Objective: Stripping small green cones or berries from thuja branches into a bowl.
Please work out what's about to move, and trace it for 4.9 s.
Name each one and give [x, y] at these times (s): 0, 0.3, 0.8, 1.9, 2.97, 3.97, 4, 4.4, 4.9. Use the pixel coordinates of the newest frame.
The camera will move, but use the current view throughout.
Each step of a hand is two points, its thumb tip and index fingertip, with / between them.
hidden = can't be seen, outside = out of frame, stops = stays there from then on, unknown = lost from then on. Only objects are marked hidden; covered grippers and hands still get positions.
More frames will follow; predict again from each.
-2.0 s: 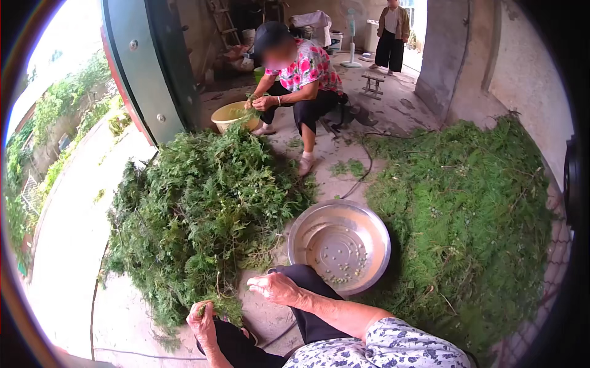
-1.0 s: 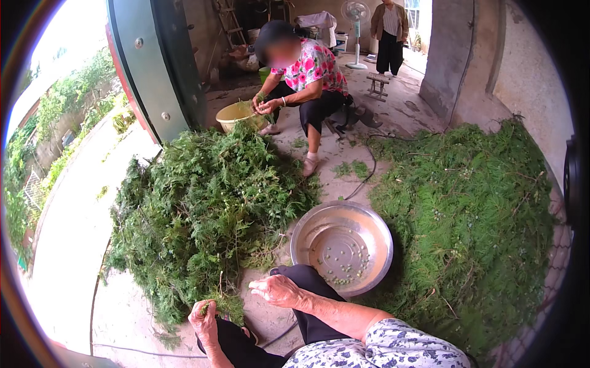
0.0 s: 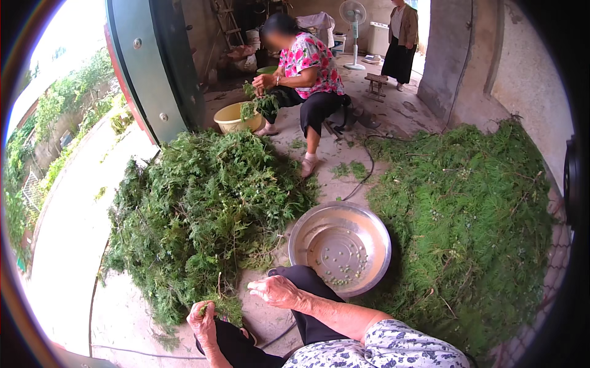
small thuja sprig with thin brown stem: [226, 308] [226, 308] [226, 308] [226, 309] [227, 308] [226, 296] [226, 295] [232, 293] [228, 301]
left hand: [212, 304]/[211, 303] [212, 304]/[211, 304] [212, 304]/[211, 304] [211, 305]/[209, 304] [214, 305]/[213, 304] [208, 286]/[207, 287] [207, 285]/[206, 287] [214, 282]/[214, 284] [217, 296]/[215, 295]
right hand: [254, 292]/[254, 289] [254, 293]/[254, 288] [254, 293]/[255, 289] [254, 293]/[254, 289] [254, 293]/[254, 289] [268, 285]/[266, 280] [268, 284]/[267, 279] [280, 277]/[279, 273] [298, 275]/[299, 263]

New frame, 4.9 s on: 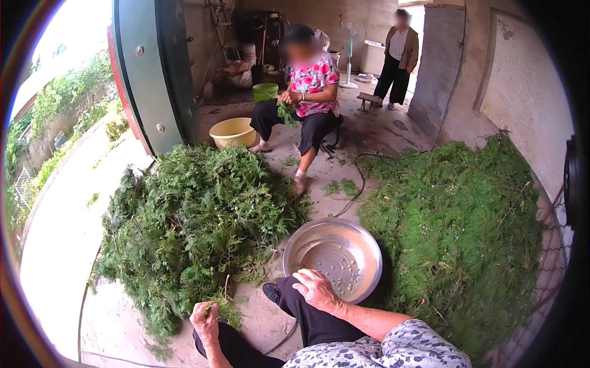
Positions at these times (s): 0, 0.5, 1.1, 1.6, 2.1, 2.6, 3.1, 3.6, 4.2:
small thuja sprig with thin brown stem: [227, 311] [221, 313] [217, 321] [219, 324] [220, 323] [224, 323] [228, 323] [225, 318] [233, 292]
left hand: [216, 306]/[214, 305] [204, 310]/[204, 309] [195, 318]/[194, 316] [199, 320]/[197, 318] [201, 319]/[199, 316] [206, 320]/[204, 317] [215, 318]/[213, 315] [211, 314]/[211, 312] [209, 275]/[212, 271]
right hand: [296, 286]/[296, 274] [291, 287]/[290, 277] [280, 295]/[282, 281] [281, 294]/[282, 279] [283, 292]/[284, 278] [282, 292]/[282, 279] [279, 294]/[281, 285] [240, 316]/[223, 301] [221, 275]/[224, 282]

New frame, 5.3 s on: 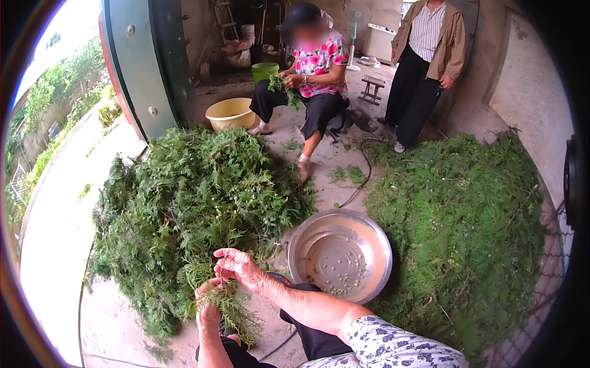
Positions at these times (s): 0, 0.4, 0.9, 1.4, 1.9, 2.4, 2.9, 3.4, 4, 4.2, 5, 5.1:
small thuja sprig with thin brown stem: [224, 299] [227, 292] [211, 277] [200, 285] [207, 293] [220, 304] [223, 306] [241, 322] [233, 315] [225, 314] [204, 307] [202, 295]
left hand: [219, 286]/[221, 282] [228, 288]/[224, 277] [218, 282]/[215, 273] [187, 293]/[183, 284] [191, 284]/[195, 281] [220, 291]/[223, 288] [218, 292]/[222, 289] [222, 296]/[223, 307] [200, 294]/[202, 304] [190, 296]/[193, 305] [181, 298]/[188, 296] [183, 297]/[183, 290]
right hand: [221, 260]/[216, 255] [230, 253]/[230, 251] [236, 254]/[235, 256] [232, 263]/[231, 265] [228, 264]/[227, 262] [220, 285]/[219, 283] [226, 271]/[224, 273] [222, 296]/[225, 295] [284, 253]/[281, 251] [314, 254]/[312, 251] [230, 317]/[230, 318] [233, 308]/[231, 308]

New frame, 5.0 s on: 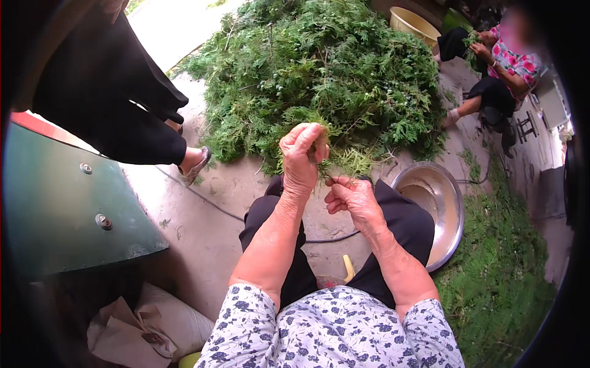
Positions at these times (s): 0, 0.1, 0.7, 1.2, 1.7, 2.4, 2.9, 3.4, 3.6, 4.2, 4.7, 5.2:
small thuja sprig with thin brown stem: [323, 155] [330, 141] [306, 158] [322, 164] [246, 103] hidden hidden hidden hidden hidden hidden hidden
large forked thuja branch: hidden hidden hidden hidden hidden [290, 148] [290, 148] [299, 148] [297, 124] [278, 121] [231, 129] [215, 146]
left hand: [313, 127]/[322, 130] [319, 128]/[319, 121] [284, 126]/[280, 115] [238, 126]/[226, 127] [224, 137]/[223, 135] [188, 130]/[194, 130] [210, 122]/[213, 120] [226, 115]/[229, 113] [218, 115]/[220, 112] [314, 156]/[304, 145] [220, 110]/[238, 117] [198, 110]/[207, 116]
right hand: [335, 183]/[328, 184] [342, 177]/[336, 176] [331, 189]/[328, 183] [344, 188]/[344, 189] [290, 102]/[289, 98] [320, 168]/[319, 168] [306, 141]/[303, 129] [307, 142]/[307, 143] [298, 109]/[300, 113] [303, 92]/[305, 101] [279, 142]/[266, 127] [275, 187]/[270, 162]

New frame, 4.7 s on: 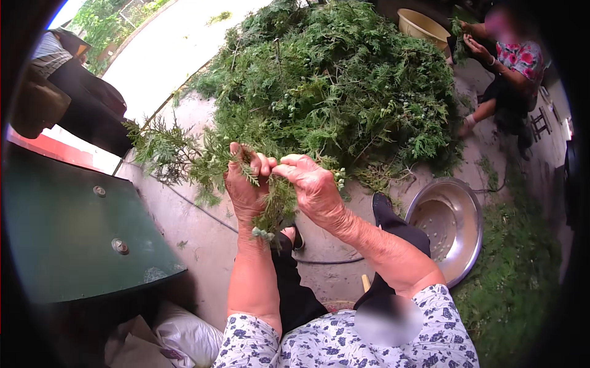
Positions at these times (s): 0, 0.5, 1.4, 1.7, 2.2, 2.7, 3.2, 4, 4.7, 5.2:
large forked thuja branch: [242, 170] [231, 189] [334, 115] [304, 119] [349, 105] [372, 142] stops
thuja sprig with green cone clusters: hidden hidden hidden hidden [262, 141] [296, 145] [317, 155] [325, 161] [329, 242] [330, 261]
left hand: [230, 147]/[249, 153] [205, 149]/[215, 158] [297, 148]/[298, 151] [310, 140]/[294, 132] [233, 141]/[229, 140] [270, 143]/[271, 137] [300, 146]/[299, 142] [321, 163]/[314, 148] [323, 252]/[318, 235] [330, 271]/[327, 257]
right hand: [294, 179]/[280, 164] [292, 219]/[286, 191] [331, 143]/[327, 151] [319, 175]/[328, 180] [347, 128]/[350, 133] [320, 138]/[311, 131] [325, 145]/[324, 131] [320, 172]/[314, 158] [355, 242]/[350, 221] [348, 255]/[343, 246]

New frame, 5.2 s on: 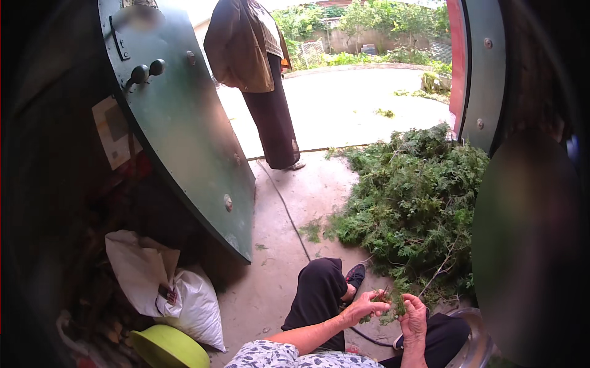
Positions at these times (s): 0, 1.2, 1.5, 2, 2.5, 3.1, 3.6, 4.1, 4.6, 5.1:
thuja sprig with green cone clusters: [392, 302] [388, 296] [383, 300] [385, 298] [384, 302] [397, 310] [385, 302] [384, 302] [386, 305] [375, 300]
left hand: [389, 306]/[390, 300] [377, 287]/[377, 287] [385, 297]/[384, 298] [384, 291]/[381, 297] [385, 290]/[379, 297] [390, 314]/[388, 314] [384, 303]/[384, 302] [384, 297]/[384, 298] [386, 299]/[386, 301] [373, 271]/[380, 283]
right hand: [406, 301]/[405, 296] [404, 291]/[396, 294] [399, 299]/[398, 305] [415, 294]/[416, 294] [391, 301]/[387, 300] [409, 302]/[401, 303] [402, 298]/[398, 296] [395, 306]/[398, 294] [403, 303]/[400, 300] [397, 303]/[383, 309]

